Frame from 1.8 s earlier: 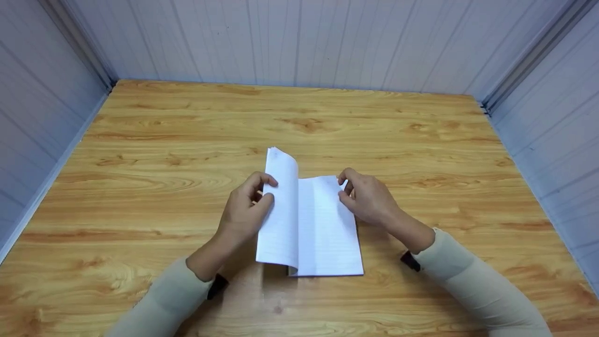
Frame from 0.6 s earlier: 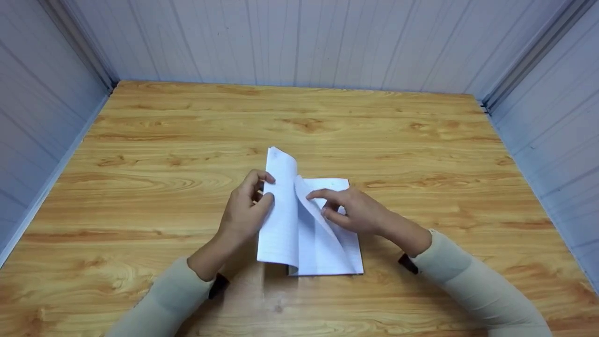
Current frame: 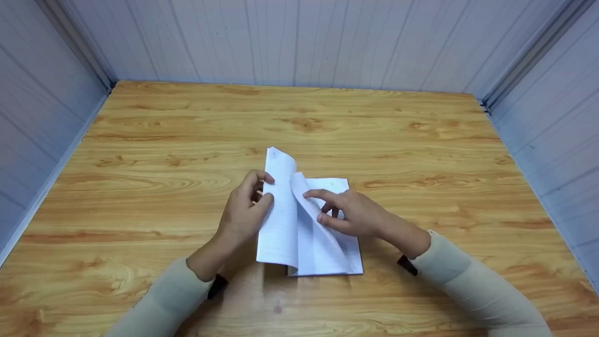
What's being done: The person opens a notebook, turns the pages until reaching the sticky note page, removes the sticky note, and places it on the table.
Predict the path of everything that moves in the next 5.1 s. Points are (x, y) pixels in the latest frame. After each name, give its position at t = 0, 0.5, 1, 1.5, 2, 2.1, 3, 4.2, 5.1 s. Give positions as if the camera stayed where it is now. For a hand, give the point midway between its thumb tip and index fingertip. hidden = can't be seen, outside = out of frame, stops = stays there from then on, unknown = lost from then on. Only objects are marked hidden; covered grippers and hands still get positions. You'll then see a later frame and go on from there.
right hand: (308, 205) (305, 207) (303, 211) (300, 214) (298, 214) (298, 215) (324, 199) (334, 198) (332, 198)

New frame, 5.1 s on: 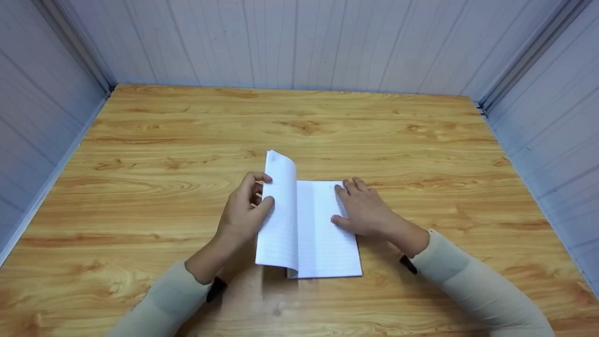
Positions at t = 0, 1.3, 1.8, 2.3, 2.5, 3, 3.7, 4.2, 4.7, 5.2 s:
right hand: (331, 200) (331, 200) (329, 198) (329, 197) (330, 197) (331, 194) (340, 192) (335, 198) (336, 198) (338, 203)

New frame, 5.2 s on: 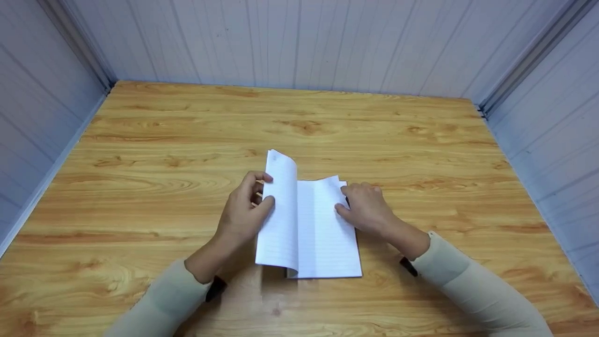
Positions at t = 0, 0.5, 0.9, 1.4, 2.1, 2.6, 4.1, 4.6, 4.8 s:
right hand: (338, 203) (332, 187) (324, 189) (316, 202) (304, 219) (306, 217) (332, 200) stops

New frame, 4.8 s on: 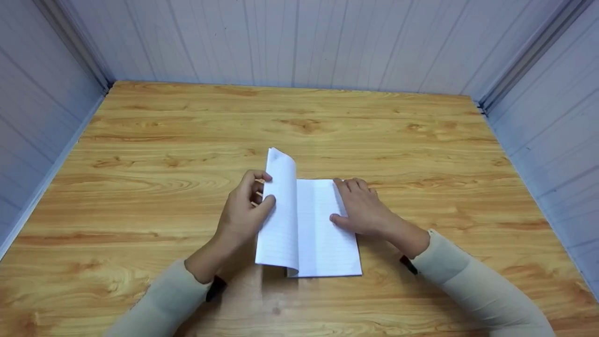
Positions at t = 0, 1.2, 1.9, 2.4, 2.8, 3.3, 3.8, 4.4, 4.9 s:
right hand: (330, 196) (337, 173) (334, 186) (335, 192) (334, 192) (334, 191) (331, 191) (341, 177) (330, 184)

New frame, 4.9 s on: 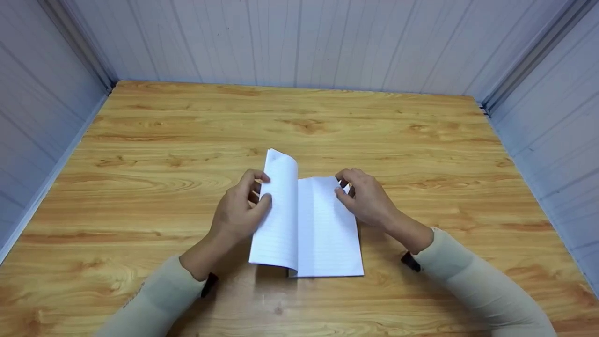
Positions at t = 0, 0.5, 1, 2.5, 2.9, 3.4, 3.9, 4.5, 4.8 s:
right hand: (333, 184) (317, 195) (303, 215) (342, 190) (342, 189) (344, 188) (343, 188) (345, 190) (347, 191)

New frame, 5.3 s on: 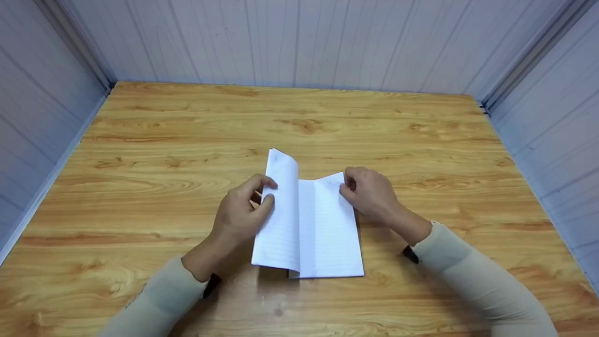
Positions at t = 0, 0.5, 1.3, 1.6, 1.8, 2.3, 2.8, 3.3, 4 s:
right hand: (343, 185) (339, 180) (325, 189) (316, 198) (311, 202) (300, 211) (296, 215) (309, 211) (332, 193)

